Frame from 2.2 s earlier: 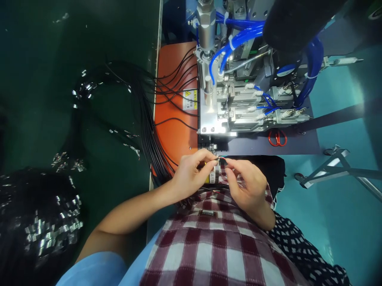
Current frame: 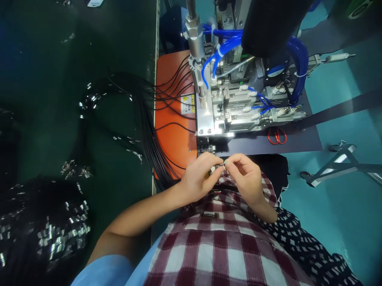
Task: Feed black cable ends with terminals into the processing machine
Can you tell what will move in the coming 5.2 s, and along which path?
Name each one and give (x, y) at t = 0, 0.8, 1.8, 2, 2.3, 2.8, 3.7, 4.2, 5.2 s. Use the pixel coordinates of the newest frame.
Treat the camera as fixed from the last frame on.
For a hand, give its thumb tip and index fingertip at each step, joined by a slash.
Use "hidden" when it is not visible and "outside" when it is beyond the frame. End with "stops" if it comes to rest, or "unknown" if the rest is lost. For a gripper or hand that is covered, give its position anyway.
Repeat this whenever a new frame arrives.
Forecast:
left hand: (222, 170)/(226, 166) (215, 155)/(213, 162) (216, 158)/(215, 159) (214, 157)/(212, 160) (217, 162)/(213, 164) (217, 160)/(214, 161) (214, 157)/(211, 160) (215, 159)/(211, 161) (213, 156)/(210, 160)
right hand: (225, 162)/(226, 168) (224, 162)/(221, 156) (215, 160)/(218, 163) (212, 161)/(214, 167) (211, 164)/(213, 168) (216, 161)/(217, 164) (214, 160)/(216, 163) (215, 160)/(217, 163) (215, 160)/(214, 157)

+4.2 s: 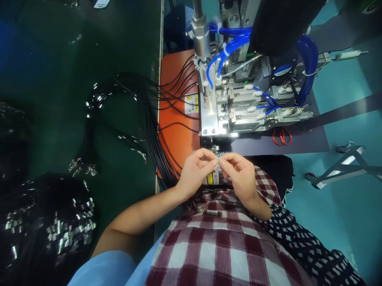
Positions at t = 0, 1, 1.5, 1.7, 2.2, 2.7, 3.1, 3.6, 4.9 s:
left hand: (219, 160)/(215, 162) (217, 156)/(214, 161) (218, 158)/(215, 161) (222, 163)/(219, 160) (225, 165)/(220, 165) (220, 162)/(216, 164) (209, 157)/(211, 155) (204, 152)/(212, 149) (205, 151)/(211, 149)
right hand: (219, 160)/(221, 163) (219, 160)/(218, 158) (221, 158)/(221, 162) (220, 159)/(221, 165) (222, 163)/(224, 169) (219, 162)/(223, 168) (221, 150)/(224, 155) (219, 146)/(223, 151) (220, 147)/(223, 151)

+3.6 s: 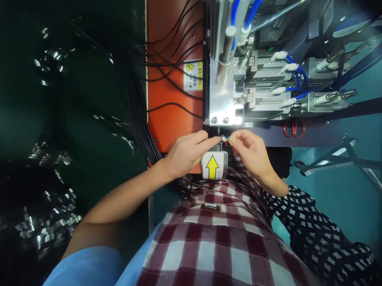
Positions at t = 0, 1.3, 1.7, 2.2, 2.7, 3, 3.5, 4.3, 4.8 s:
right hand: (228, 138)/(231, 144) (228, 139)/(230, 143) (227, 138)/(228, 144) (231, 138)/(229, 141) (230, 138)/(229, 141) (232, 137)/(230, 137) (230, 136)/(228, 138) (231, 137)/(229, 140) (226, 146)/(227, 146)

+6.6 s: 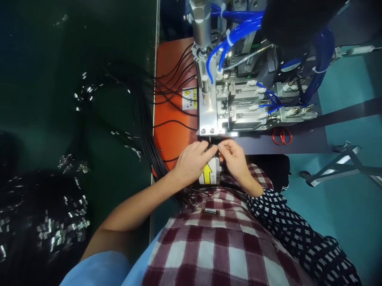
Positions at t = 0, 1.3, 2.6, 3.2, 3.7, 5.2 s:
black cable with terminal: (171, 160) (161, 148) (171, 128) stops
left hand: (208, 154)/(214, 147) (186, 143)/(189, 129) (218, 166)/(222, 168) (224, 172)/(222, 168) (222, 172)/(228, 169) (216, 161)/(220, 161)
right hand: (218, 144)/(220, 149) (236, 145)/(233, 149) (236, 163)/(233, 160) (230, 166)/(227, 170) (228, 166)/(226, 168) (223, 158)/(224, 161)

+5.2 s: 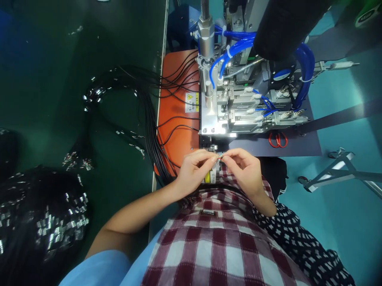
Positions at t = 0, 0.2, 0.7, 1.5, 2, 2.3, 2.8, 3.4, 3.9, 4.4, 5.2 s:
left hand: (216, 158)/(220, 159) (217, 158)/(220, 159) (215, 156)/(213, 161) (219, 160)/(217, 160) (218, 160)/(217, 160) (218, 160)/(218, 158) (218, 161)/(218, 161) (219, 164)/(218, 163) (217, 159)/(214, 161) stops
right hand: (223, 156)/(224, 159) (221, 157)/(222, 162) (214, 161)/(215, 166) (223, 158)/(220, 154) (224, 161)/(220, 156) (224, 161)/(221, 160) (228, 155)/(225, 157) (222, 158)/(222, 161) (218, 159)/(219, 161) (214, 158)/(216, 159) (215, 158)/(216, 159)

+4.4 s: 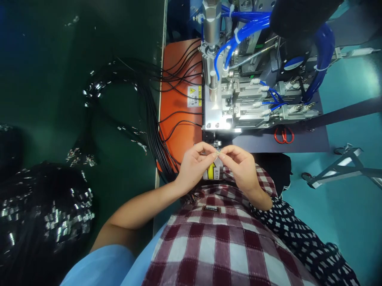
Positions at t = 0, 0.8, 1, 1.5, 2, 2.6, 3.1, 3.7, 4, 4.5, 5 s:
black cable with terminal: (177, 161) (177, 161) (178, 160) (177, 162) (178, 163) (175, 162) (171, 157) stops
left hand: (219, 153)/(216, 155) (220, 154)/(216, 156) (219, 153)/(216, 155) (220, 154)/(215, 157) (225, 158)/(218, 159) (223, 155)/(220, 155) (207, 145)/(213, 144) stops
right hand: (219, 154)/(220, 156) (219, 154)/(221, 156) (218, 154)/(220, 156) (221, 153)/(221, 156) (221, 154)/(222, 160) (224, 151)/(225, 157) (223, 141)/(225, 146) stops

